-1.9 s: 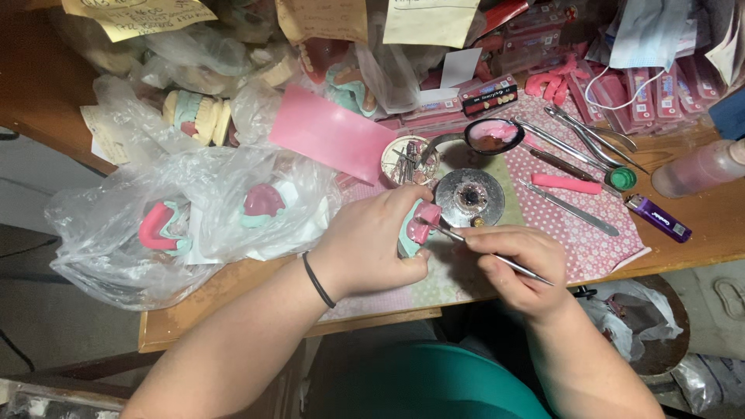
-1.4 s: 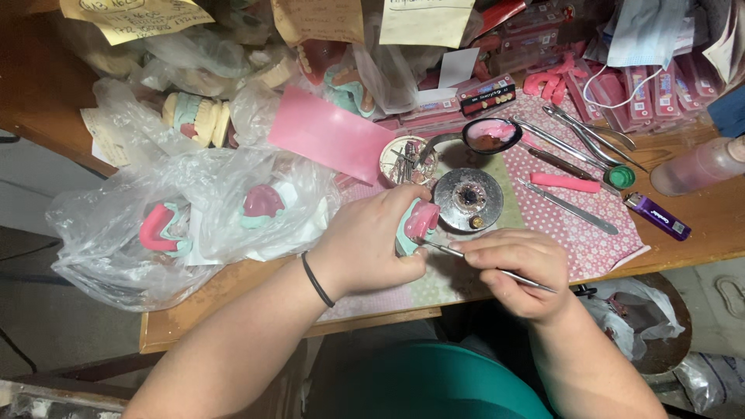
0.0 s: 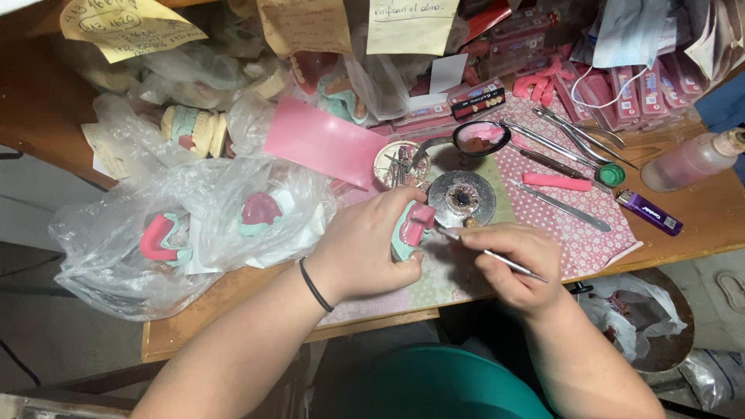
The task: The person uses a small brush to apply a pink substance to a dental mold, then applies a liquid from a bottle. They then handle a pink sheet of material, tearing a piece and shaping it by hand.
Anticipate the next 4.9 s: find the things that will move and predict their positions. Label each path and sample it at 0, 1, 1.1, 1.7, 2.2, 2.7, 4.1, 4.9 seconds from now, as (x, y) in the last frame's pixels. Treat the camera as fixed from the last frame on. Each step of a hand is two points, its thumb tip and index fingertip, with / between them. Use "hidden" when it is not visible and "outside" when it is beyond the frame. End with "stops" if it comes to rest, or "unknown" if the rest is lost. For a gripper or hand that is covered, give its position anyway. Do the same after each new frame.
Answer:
metal wax spatula: (490, 254) (513, 222) (469, 222) (434, 245) (487, 215) (489, 217) (519, 207) (523, 206)
mint green dental cast: (403, 234) (411, 238) (410, 239) (399, 244) (396, 246) (414, 261) stops
pink wax denture rim: (416, 223) (423, 228) (420, 231) (414, 246) (453, 237) (444, 243) (415, 236) (424, 229)
left hand: (414, 258)/(423, 195) (407, 251)/(441, 206) (411, 259)/(444, 217) (423, 277)/(437, 234) (387, 254)/(383, 212) (431, 219)/(441, 213) (420, 220)/(420, 214) (424, 208)/(427, 203)
right hand: (479, 261)/(463, 242) (479, 233)/(479, 215) (434, 249)/(442, 229) (416, 257)/(420, 259) (453, 229)/(479, 226) (444, 234)/(476, 224) (508, 205)/(503, 195) (526, 200)/(508, 192)

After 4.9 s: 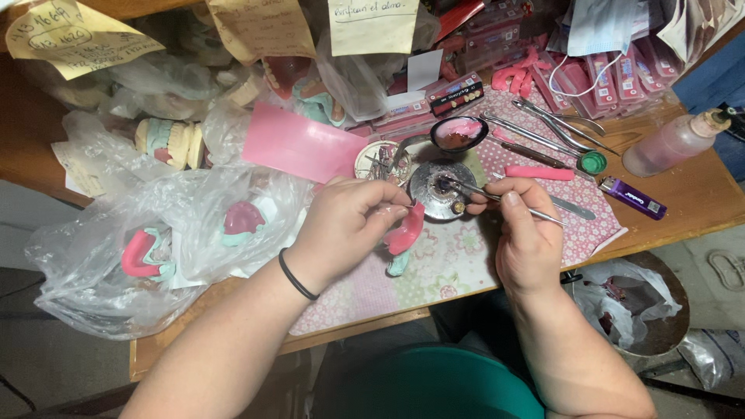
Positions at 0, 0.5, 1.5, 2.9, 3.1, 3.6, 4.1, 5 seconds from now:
metal wax spatula: (503, 201) (503, 201) (492, 235) (488, 242) stops
right hand: (506, 195)/(488, 188) (508, 197)/(489, 190) (495, 238)/(470, 228) (485, 242)/(462, 231) (487, 238)/(465, 228) (484, 238)/(460, 225) (481, 244)/(459, 233) (482, 243)/(460, 230)

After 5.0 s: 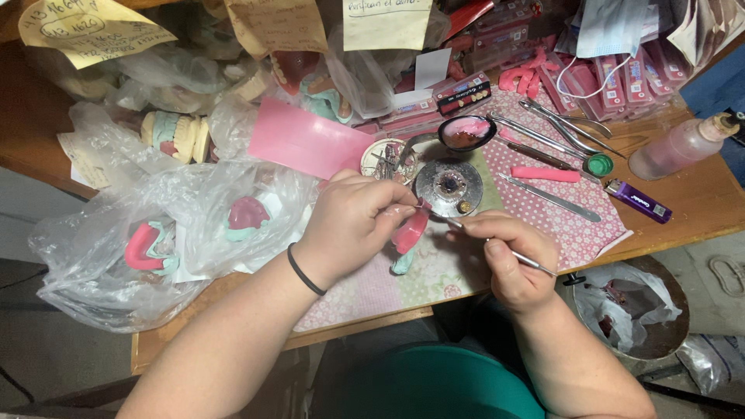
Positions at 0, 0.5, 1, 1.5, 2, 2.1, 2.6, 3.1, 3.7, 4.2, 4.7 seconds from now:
metal wax spatula: (491, 241) (493, 246) (492, 241) (491, 239) (538, 177) (541, 167) (544, 172) (501, 231) (480, 238) (541, 161) (547, 168)
pink wax denture rim: (410, 230) (410, 228) (411, 228) (410, 229) (406, 226) (405, 223) (405, 220) (412, 227) (432, 222) (412, 207) (416, 205)
left hand: (410, 207)/(412, 203) (410, 205)/(410, 201) (410, 205)/(411, 202) (409, 205)/(410, 202) (401, 202)/(404, 198) (401, 199)/(404, 195) (398, 197)/(401, 191) (407, 204)/(412, 199) (424, 255)/(424, 218) (402, 229)/(406, 215) (405, 231)/(407, 215)
right hand: (488, 242)/(466, 229) (491, 249)/(469, 235) (486, 244)/(467, 228) (484, 244)/(464, 226) (534, 172)/(519, 160) (532, 159)/(523, 153) (533, 170)/(531, 161) (457, 264)/(463, 243) (433, 249)/(460, 249) (533, 153)/(519, 137) (542, 163)/(527, 153)

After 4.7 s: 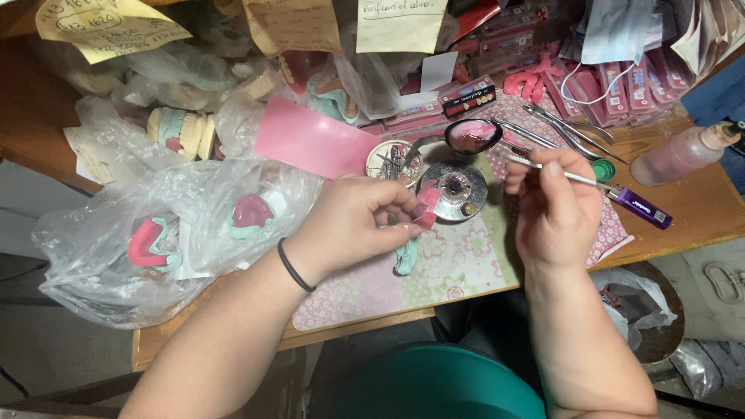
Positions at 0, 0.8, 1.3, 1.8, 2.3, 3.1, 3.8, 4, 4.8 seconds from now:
metal wax spatula: (556, 172) (498, 230) (500, 235) (501, 243) (508, 239) (518, 203) stops
right hand: (552, 168)/(536, 157) (505, 236)/(489, 225) (505, 242)/(486, 231) (503, 251)/(486, 239) (512, 244)/(494, 232) (518, 197)/(505, 191) (521, 200)/(505, 192) (522, 200)/(506, 192) (521, 208)/(504, 196)

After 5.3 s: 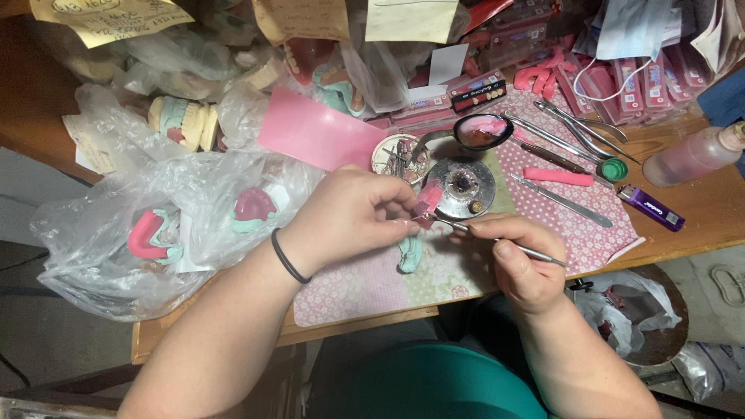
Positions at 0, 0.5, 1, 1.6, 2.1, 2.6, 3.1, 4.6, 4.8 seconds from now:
metal wax spatula: (498, 240) (500, 241) (502, 236) (503, 242) (503, 244) (504, 246) (498, 247) (592, 190) (544, 208)
left hand: (408, 228)/(416, 215) (408, 227)/(416, 214) (408, 228)/(419, 214) (409, 226)/(419, 212) (410, 225)/(418, 213) (407, 225)/(417, 211) (407, 226)/(418, 214) (405, 226)/(414, 205) (394, 218)/(419, 209)
right hand: (497, 251)/(472, 230) (494, 252)/(472, 234) (503, 247)/(479, 230) (506, 252)/(480, 234) (505, 256)/(479, 239) (499, 258)/(477, 241) (490, 256)/(468, 240) (585, 193)/(568, 182) (550, 273)/(541, 188)

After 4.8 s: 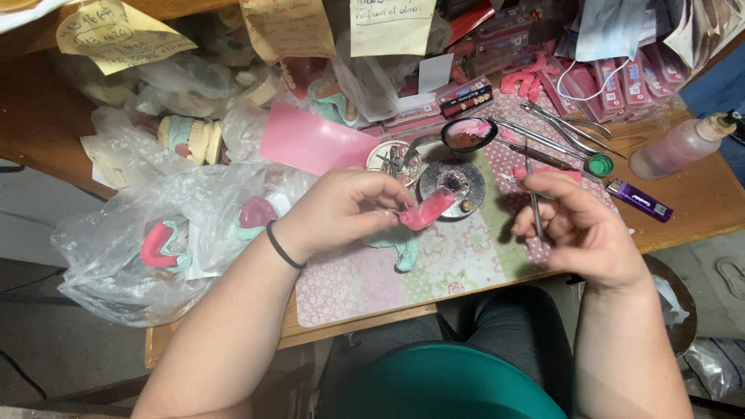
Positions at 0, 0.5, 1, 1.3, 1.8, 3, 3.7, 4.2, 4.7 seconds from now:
metal wax spatula: (533, 200) (526, 187) (553, 157) (545, 160) (537, 175) (500, 225) (499, 222) (507, 221) (495, 233)
pink wax denture rim: (426, 209) (426, 213) (418, 192) (418, 189) (418, 191) (422, 193) stops
left hand: (390, 216)/(413, 206) (400, 222)/(414, 214) (403, 218)/(409, 200) stops
right hand: (542, 263)/(529, 182) (545, 202)/(528, 204) (540, 155)/(535, 132) (537, 158)/(524, 144) (542, 177)/(531, 168) (500, 237)/(482, 223) (502, 233)/(483, 217) (497, 226)/(482, 214) (482, 235)/(466, 224)

